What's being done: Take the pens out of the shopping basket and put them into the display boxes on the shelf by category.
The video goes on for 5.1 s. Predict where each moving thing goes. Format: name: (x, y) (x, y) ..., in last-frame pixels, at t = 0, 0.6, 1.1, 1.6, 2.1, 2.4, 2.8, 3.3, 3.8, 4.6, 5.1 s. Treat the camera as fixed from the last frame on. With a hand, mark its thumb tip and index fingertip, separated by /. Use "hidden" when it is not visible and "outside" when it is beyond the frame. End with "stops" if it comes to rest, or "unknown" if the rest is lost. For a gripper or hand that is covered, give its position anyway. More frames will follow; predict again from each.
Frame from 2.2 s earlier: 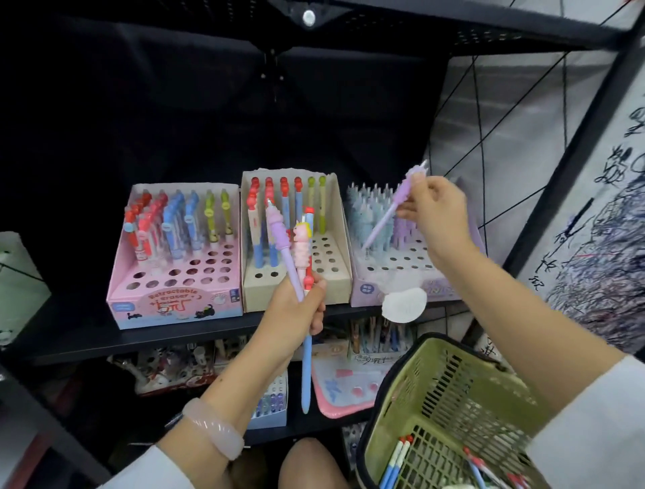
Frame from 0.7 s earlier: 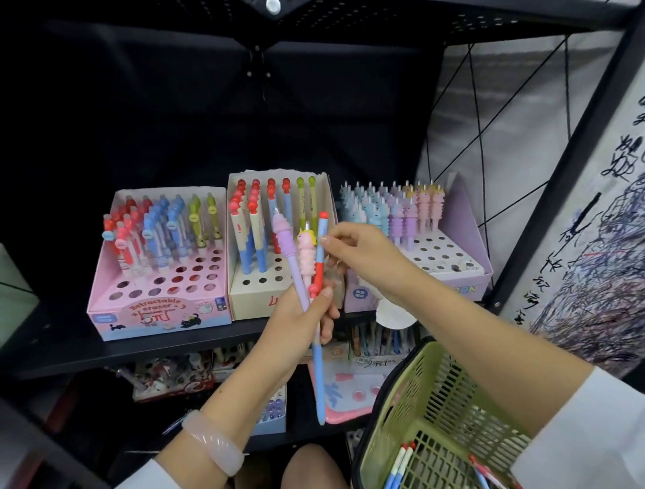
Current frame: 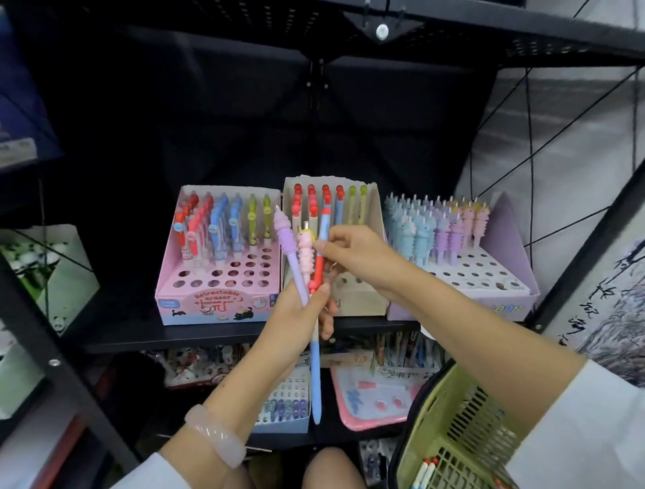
red and light-blue pen: (321, 250) (350, 211) (346, 221) (340, 227) stops
pink unicorn pen: (306, 268) (285, 274) (303, 275) (308, 276) (349, 269) (472, 219) (489, 221) (469, 225) (467, 234) hidden hidden
purple unicorn pen: (292, 257) (272, 264) (289, 261) (293, 265) (330, 260) (380, 251) (398, 241) (394, 250) (383, 252) (474, 215) (447, 248)
white and blue pen with red top: (314, 351) (287, 348) (303, 348) (312, 350) (345, 348) (395, 330) (414, 316) (406, 314) (395, 320) (401, 314) (390, 307)
left hand: (325, 281)/(333, 278) (305, 290)/(307, 302) (318, 289)/(327, 293) (324, 292)/(333, 295) (360, 290)/(369, 294) (402, 281)/(412, 287) (418, 264)/(429, 273) (409, 277)/(421, 286) (397, 279)/(411, 290) (406, 279)/(419, 279) (388, 278)/(400, 282)
right hand: (313, 242)/(317, 255) (350, 193)/(351, 200) (341, 219)/(350, 238) (340, 233)/(341, 250) (351, 258)/(348, 261) (489, 200)/(489, 206) (493, 207)/(499, 208) (472, 213)/(476, 211) (464, 238)/(469, 231) (478, 207)/(482, 205) (446, 252)/(456, 244)

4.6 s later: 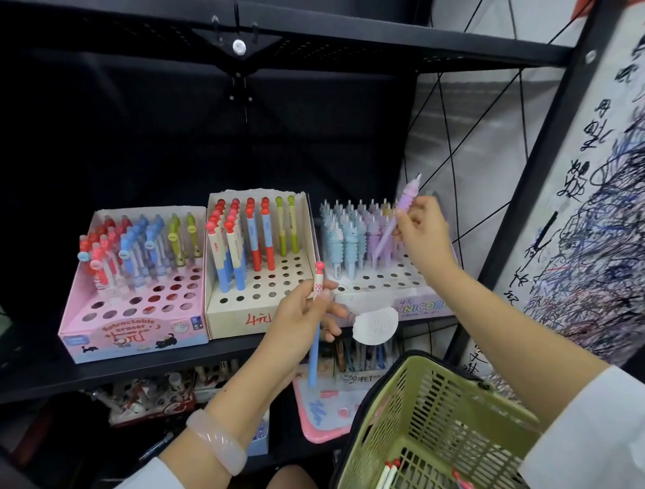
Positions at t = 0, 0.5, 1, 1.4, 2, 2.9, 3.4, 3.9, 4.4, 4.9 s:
purple unicorn pen: (396, 217) (379, 250) stops
white and blue pen with red top: (315, 325) (306, 318) (283, 257) (230, 252) (217, 263) hidden hidden hidden (216, 262) (216, 262)
blue and clear eraser pen: hidden hidden hidden hidden hidden hidden hidden (466, 464) (417, 412) (331, 374)
red and light-blue pen: hidden hidden hidden hidden hidden outside outside (461, 435) (408, 394) (299, 358)
red and clear eraser pen: hidden hidden hidden hidden hidden hidden hidden (461, 421) (417, 386) (320, 348)
red and light-blue pen: hidden hidden hidden hidden hidden hidden outside (447, 454) (393, 413) (295, 387)
green and white eraser pen: hidden hidden hidden hidden hidden hidden hidden (439, 471) (382, 431) (284, 408)
left hand: (327, 287)/(340, 286) (311, 288)/(322, 291) (272, 288)/(267, 264) (184, 302)/(189, 273) (214, 330)/(219, 307) (441, 461)/(445, 452) (446, 471)/(453, 465) (465, 479)/(471, 451) (414, 417)/(420, 433) (321, 384)/(325, 404)
right hand: (398, 209)/(402, 206) (378, 254)/(387, 245) (281, 232)/(284, 247) (232, 220)/(235, 231) (229, 287)/(235, 280) outside outside/(472, 477) (442, 410)/(469, 371) (422, 394)/(414, 394) (341, 357)/(343, 365)

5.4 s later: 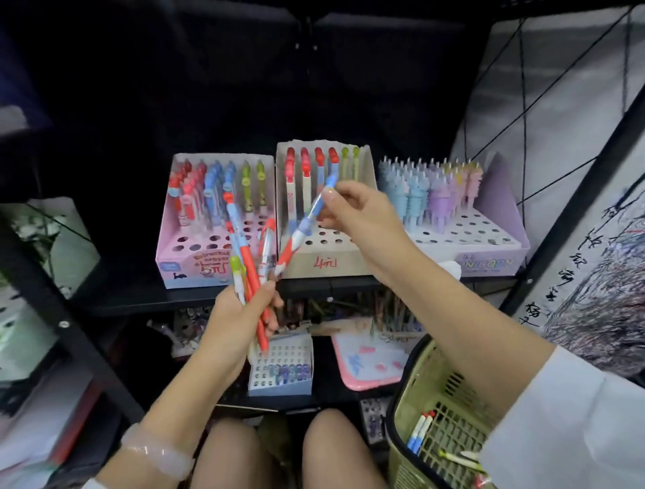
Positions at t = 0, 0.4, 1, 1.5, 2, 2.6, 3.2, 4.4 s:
blue and clear eraser pen: (306, 224) (231, 195) (233, 180) (228, 204) hidden hidden hidden hidden
red and light-blue pen: (245, 252) (164, 234) (167, 237) (181, 240) (199, 235) (244, 215) (342, 167) (322, 195)
red and clear eraser pen: (266, 252) (196, 233) (192, 237) (193, 235) (193, 234) (216, 234) (235, 232) (254, 240)
red and light-blue pen: (247, 287) (177, 272) (171, 273) (174, 278) (180, 268) (200, 266) (219, 268) (237, 272)
green and white eraser pen: (243, 302) (175, 294) (168, 299) (169, 302) (177, 292) (198, 292) (216, 291) (232, 293)
left hand: (269, 280)/(275, 298) (202, 258)/(209, 284) (193, 260)/(206, 268) (189, 262)/(206, 278) (200, 255)/(212, 270) (227, 259)/(239, 271) (234, 252)/(252, 257) (252, 261)/(270, 284)
right hand: (323, 192)/(313, 198) (233, 168)/(239, 166) (232, 152)/(235, 145) (223, 187)/(233, 185) (196, 198)/(195, 222) (250, 185)/(239, 189) (349, 133)/(345, 142) (317, 196)/(325, 198)

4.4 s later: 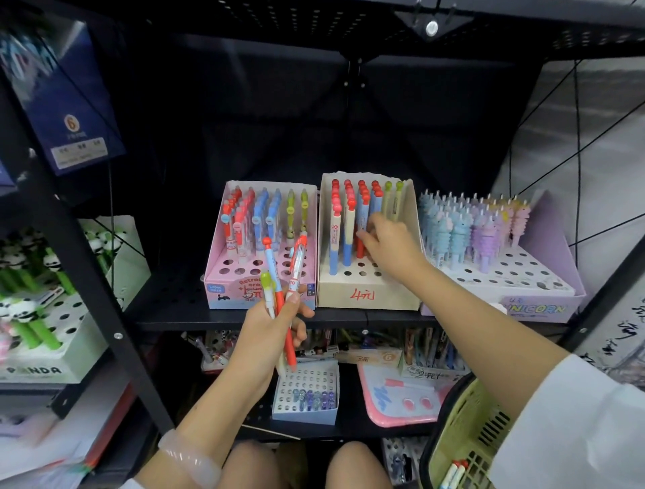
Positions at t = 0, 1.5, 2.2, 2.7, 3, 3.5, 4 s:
red and clear eraser pen: (296, 268) (220, 228) (224, 235) stops
red and light-blue pen: (279, 299) (187, 298) (195, 298) (244, 285) (373, 226) (377, 225) (379, 225)
green and white eraser pen: (273, 321) (181, 323) (190, 324) (235, 314) (298, 317) (306, 309) (348, 292)
left hand: (294, 290)/(310, 314) (193, 286)/(211, 287) (203, 287)/(219, 287) (249, 276)/(266, 287) (313, 278)/(327, 294) (313, 295)/(324, 286) (350, 280)/(353, 284)
right hand: (359, 228)/(366, 230) (213, 194)/(221, 196) (218, 219)/(233, 220) (240, 248)/(240, 252) (380, 198)/(373, 209) (375, 222)/(378, 229) (363, 245)/(342, 246)

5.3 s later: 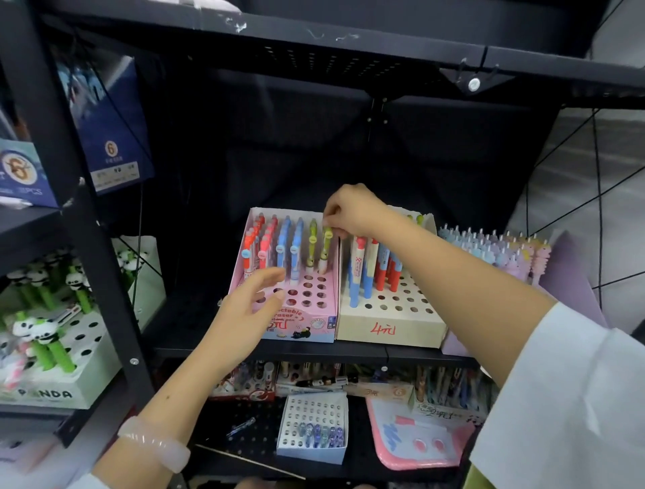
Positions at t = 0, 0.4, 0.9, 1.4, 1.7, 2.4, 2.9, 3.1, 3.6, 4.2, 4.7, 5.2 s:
left hand: (282, 290)/(289, 265) (288, 296)/(297, 276) (399, 354)/(416, 342) outside outside outside outside outside outside outside (555, 476)/(565, 472) outside
right hand: (325, 218)/(327, 224) (329, 226)/(330, 230) (424, 291)/(411, 290) outside outside outside outside outside outside (626, 485)/(612, 488) outside/(537, 473) (560, 488)/(550, 488)

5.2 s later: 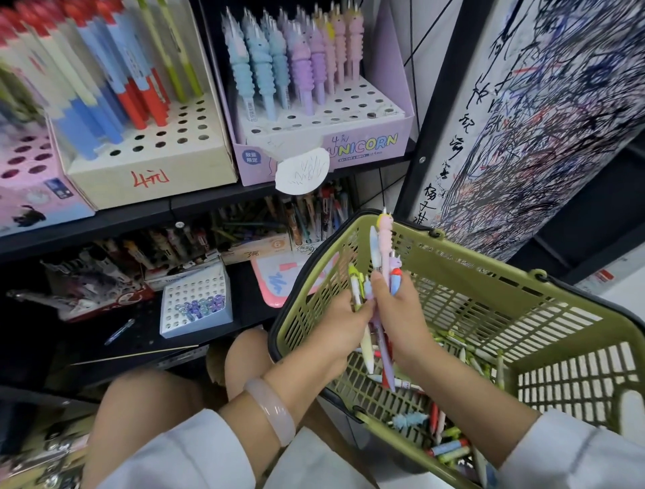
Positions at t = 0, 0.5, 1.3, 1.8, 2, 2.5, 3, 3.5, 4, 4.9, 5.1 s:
red and light-blue pen: (392, 328) (392, 361) (391, 339) (372, 318) (366, 304) (292, 258) (137, 20) (101, 81) stops
purple unicorn pen: (393, 297) (380, 318) (382, 304) (359, 305) (348, 307) (278, 262) (141, 222) (109, 217) (187, 173) (327, 55) (326, 71)
bunch of pink, purple and green pens: (377, 287) (355, 293) (345, 306) (339, 300) (327, 295) (250, 252) (103, 217) (74, 216) (150, 185) (206, 179) (206, 180)
left hand: (374, 295)/(384, 292) (344, 265)/(350, 265) (356, 286)/(350, 276) (359, 278)/(365, 268) (355, 278)/(359, 260) (275, 229)/(275, 206) (120, 183)/(131, 202) (91, 185)/(104, 198) (173, 159)/(177, 157) (229, 160)/(236, 162) (229, 161)/(235, 163)
right hand: (373, 271)/(369, 274) (358, 303)/(351, 304) (381, 271)/(367, 287) (359, 244)/(339, 259) (351, 223)/(328, 233) (279, 198)/(272, 206) outside (89, 76)/(118, 84) (171, 123)/(172, 141) (324, 39)/(330, 39) (327, 75)/(334, 68)

